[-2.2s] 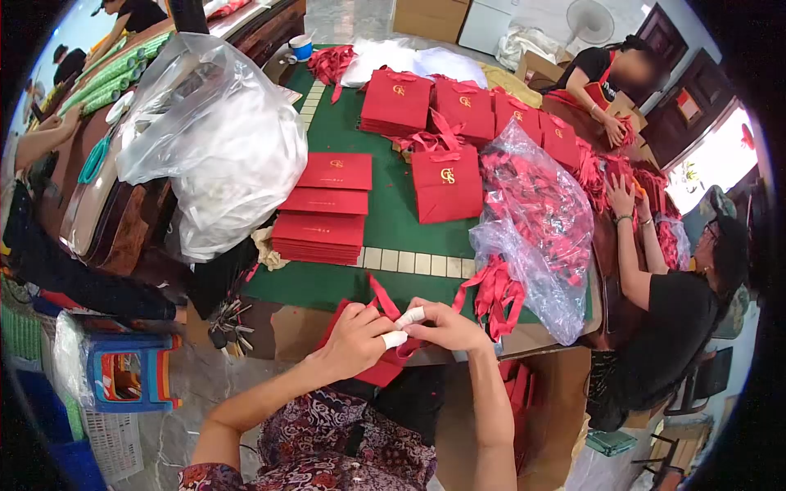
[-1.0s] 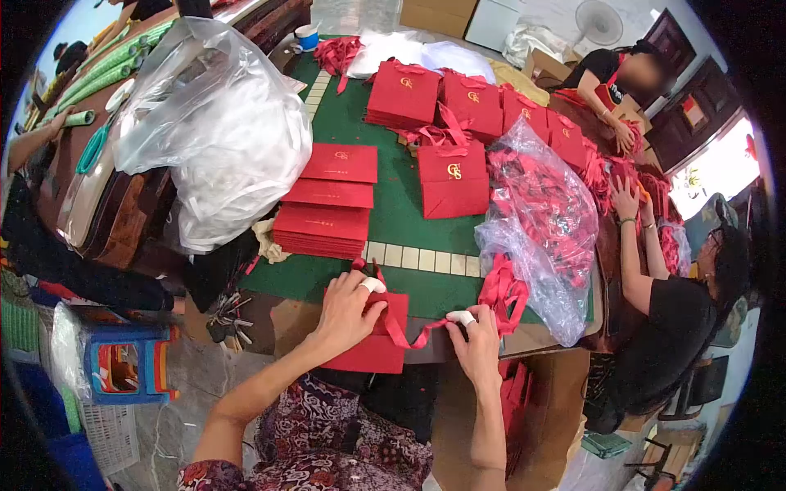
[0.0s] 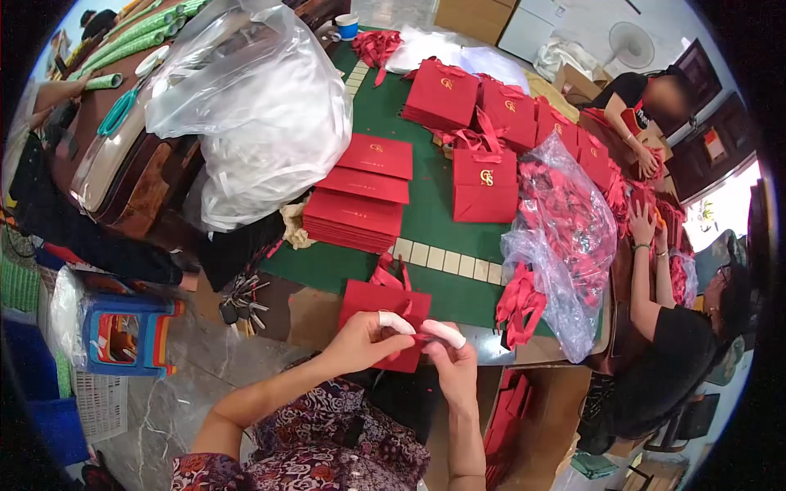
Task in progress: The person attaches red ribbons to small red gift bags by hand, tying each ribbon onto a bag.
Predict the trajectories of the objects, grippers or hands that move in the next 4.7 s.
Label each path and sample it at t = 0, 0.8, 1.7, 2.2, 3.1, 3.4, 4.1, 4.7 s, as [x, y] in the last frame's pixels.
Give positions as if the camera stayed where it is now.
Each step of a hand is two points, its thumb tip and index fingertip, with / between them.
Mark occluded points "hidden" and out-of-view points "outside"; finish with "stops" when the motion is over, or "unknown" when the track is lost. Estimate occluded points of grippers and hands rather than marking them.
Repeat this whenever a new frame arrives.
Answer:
red gift bag with gold logo: [384, 323] [380, 333] [403, 332] [392, 345] [399, 354] [398, 355] [396, 350] [396, 348]
red ribbon: [414, 334] [386, 295] [403, 297] [392, 329] [403, 338] stops
left hand: [408, 341]/[413, 339] [361, 301]/[366, 285] [373, 305]/[376, 298] [389, 321]/[379, 306] [393, 319]/[386, 302] [405, 304]/[391, 292] [408, 297]/[404, 293] [414, 302]/[408, 295]
right hand: [425, 343]/[423, 329] [380, 306]/[384, 299] [383, 312]/[390, 307] [405, 323]/[407, 311] [431, 280]/[428, 278] [421, 307]/[428, 299] [421, 300]/[419, 294] [423, 302]/[419, 293]

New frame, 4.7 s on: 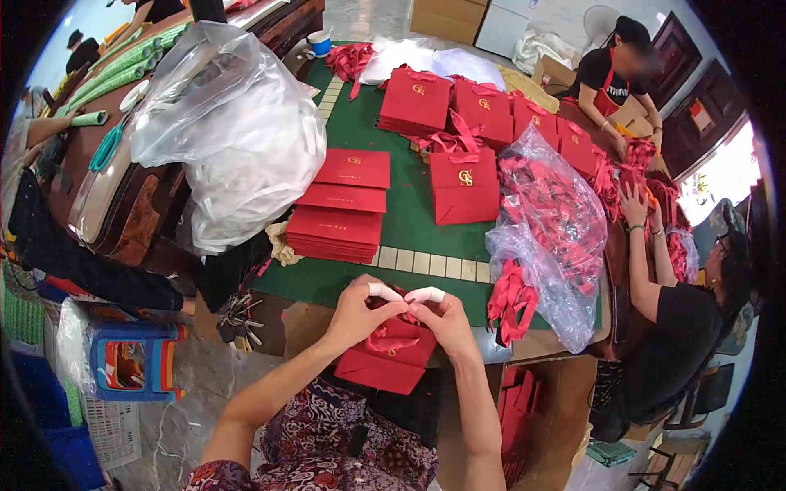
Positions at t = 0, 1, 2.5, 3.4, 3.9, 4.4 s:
red gift bag with gold logo: [387, 354] [397, 343] [466, 193] stops
red ribbon: [393, 341] [434, 270] [469, 160] stops
red gift bag with gold logo: [341, 196] [341, 196] [343, 196] [403, 326] stops
red ribbon: hidden hidden [494, 308] [487, 301] [470, 315] [475, 314]
left hand: [401, 308]/[395, 301] [381, 345]/[383, 304] [392, 205]/[372, 169] [399, 372]/[418, 350] [420, 356]/[426, 341] [423, 329]/[432, 301]
right hand: [409, 306]/[405, 299] [455, 271]/[460, 256] [484, 337]/[485, 328] [464, 335]/[470, 328] [425, 351]/[430, 339] [454, 337]/[457, 332]

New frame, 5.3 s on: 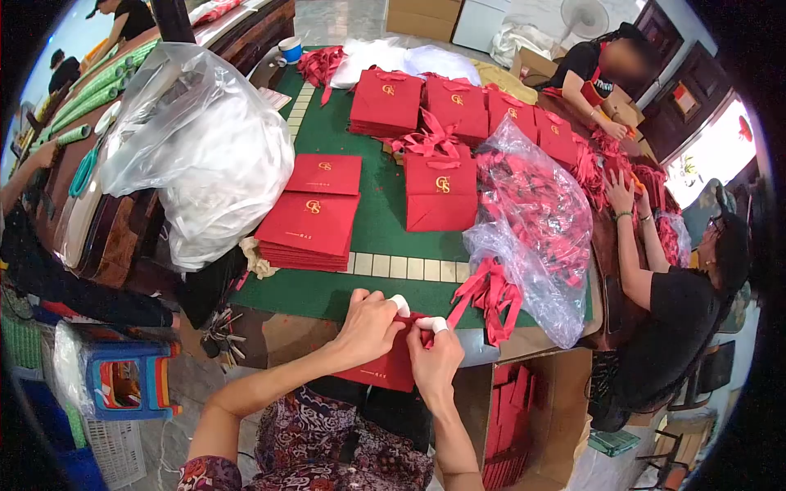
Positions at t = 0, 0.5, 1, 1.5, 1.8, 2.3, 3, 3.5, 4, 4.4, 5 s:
red gift bag with gold logo: [383, 352] [383, 352] [371, 355] [356, 343] [380, 365] [354, 339] [351, 333] [351, 333] [353, 334] [349, 341] [364, 351]
red ribbon: [456, 313] [454, 314] [449, 307] [428, 332] [424, 352] [403, 320] [401, 327] [390, 317] [398, 306] [394, 303] [397, 314]
left hand: [400, 328]/[402, 317] [396, 324]/[400, 311] [390, 334]/[388, 321] [397, 350]/[403, 340] [397, 351]/[397, 339] [372, 313]/[366, 299] [396, 357]/[405, 354] [384, 337]/[405, 345] [324, 310]/[323, 286] [327, 312]/[328, 299] [339, 326]/[339, 321]
right hand: [415, 328]/[423, 324] [413, 330]/[421, 324] [413, 322]/[416, 318] [410, 334]/[405, 330] [411, 301]/[413, 302] [436, 337]/[444, 325] [401, 325]/[405, 315] [388, 372]/[379, 364] [366, 331]/[364, 322] [351, 315]/[351, 308] [347, 329]/[351, 322]

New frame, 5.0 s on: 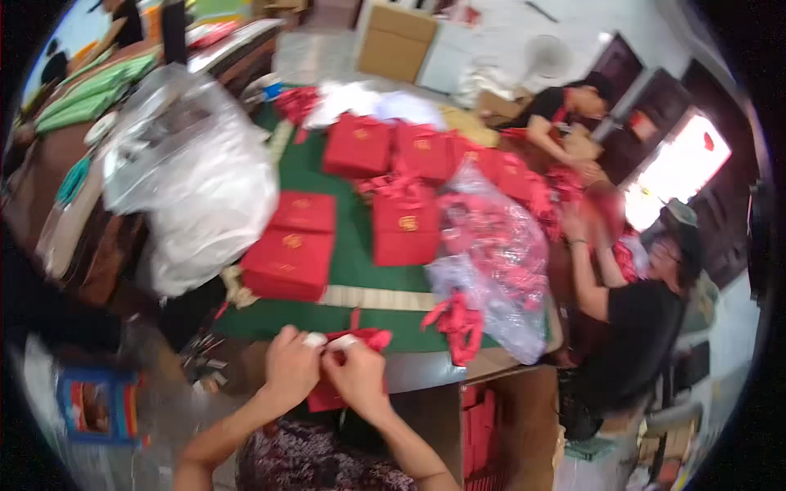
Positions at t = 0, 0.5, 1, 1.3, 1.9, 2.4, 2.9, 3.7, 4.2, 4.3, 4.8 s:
red gift bag with gold logo: [341, 374] [354, 368] [346, 378] [341, 390] [343, 395] [341, 393] [342, 390] [353, 390] [346, 379] [346, 376] [378, 348]
red ribbon: [372, 338] [378, 336] [357, 347] [369, 392] [356, 381] [355, 383] [354, 380] [380, 328] [369, 324] [366, 324] [345, 317]
left hand: [319, 350]/[319, 345] [318, 350]/[320, 347] [323, 361]/[320, 348] [329, 376]/[330, 367] [332, 380]/[332, 368] [333, 349]/[322, 344] [347, 336]/[340, 332] [338, 399]/[327, 354] [337, 378]/[327, 352] [331, 369]/[327, 352] [326, 361]/[329, 339]
right hand: [327, 353]/[330, 346] [330, 353]/[335, 346] [340, 345]/[342, 344] [340, 358]/[339, 353] [344, 329]/[345, 332] [356, 337]/[366, 335] [356, 331]/[356, 325] [389, 303]/[385, 305] [403, 322]/[407, 311] [384, 350]/[387, 341] [377, 376]/[391, 352]

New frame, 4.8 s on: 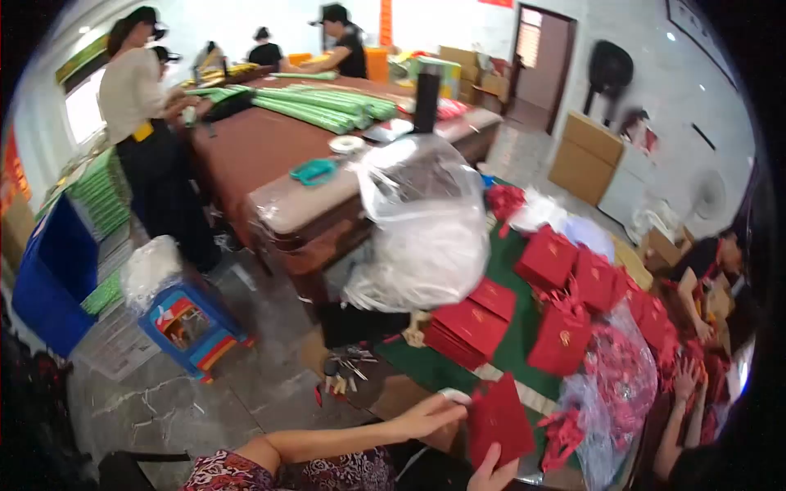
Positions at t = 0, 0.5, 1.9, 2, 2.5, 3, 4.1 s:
red gift bag with gold logo: [499, 423] [474, 427] [459, 437] [461, 436] [466, 438] [470, 437] [459, 433]
red ribbon: [488, 390] [476, 377] [479, 385] [482, 385] [487, 390] [488, 390] [493, 395]
left hand: [461, 412]/[470, 399] [449, 411]/[455, 390] [474, 426]/[485, 410] [475, 427]/[486, 412] [480, 427]/[487, 418] [481, 424]/[491, 415] [483, 436]/[487, 430]
right hand: [488, 442]/[508, 429] [486, 455]/[497, 442] [512, 434]/[517, 428] [497, 436]/[502, 430] [494, 430]/[499, 428] [493, 428]/[499, 426] [494, 427]/[491, 430]

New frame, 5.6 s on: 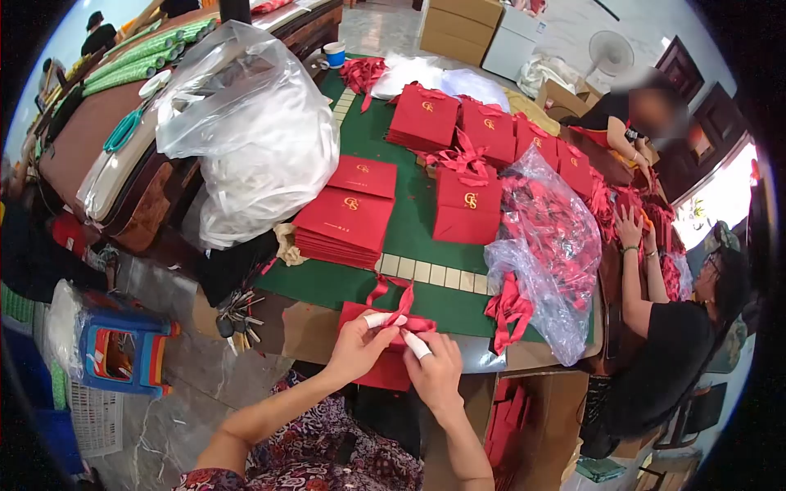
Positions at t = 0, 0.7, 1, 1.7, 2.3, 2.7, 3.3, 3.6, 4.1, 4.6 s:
red gift bag with gold logo: [384, 347] [374, 348] [373, 354] [386, 364] [406, 351] [398, 361] [387, 363] [385, 364] stops
red ribbon: [395, 287] [394, 285] [395, 287] [401, 294] [392, 284] [399, 291] [405, 310] [401, 307] [390, 302] [389, 301]
red ribbon: [418, 324] [416, 324] [425, 334] [429, 339] [431, 327] [433, 342] [409, 383] [405, 382] [404, 360] [402, 365]
left hand: [398, 331]/[404, 315] [354, 318]/[355, 296] [357, 323]/[360, 308] [367, 327]/[369, 322] [374, 335]/[376, 328] [366, 331]/[367, 325] [377, 343]/[385, 340] [378, 346]/[382, 342] [381, 331]/[373, 321] [394, 320]/[381, 316]
right hand: [406, 350]/[408, 332] [401, 338]/[404, 329] [380, 334]/[382, 325] [381, 339]/[388, 335] [382, 335]/[389, 332] [377, 338]/[383, 329] [391, 340]/[387, 335] [385, 338]/[383, 337] [415, 297]/[412, 293] [406, 310]/[413, 310]

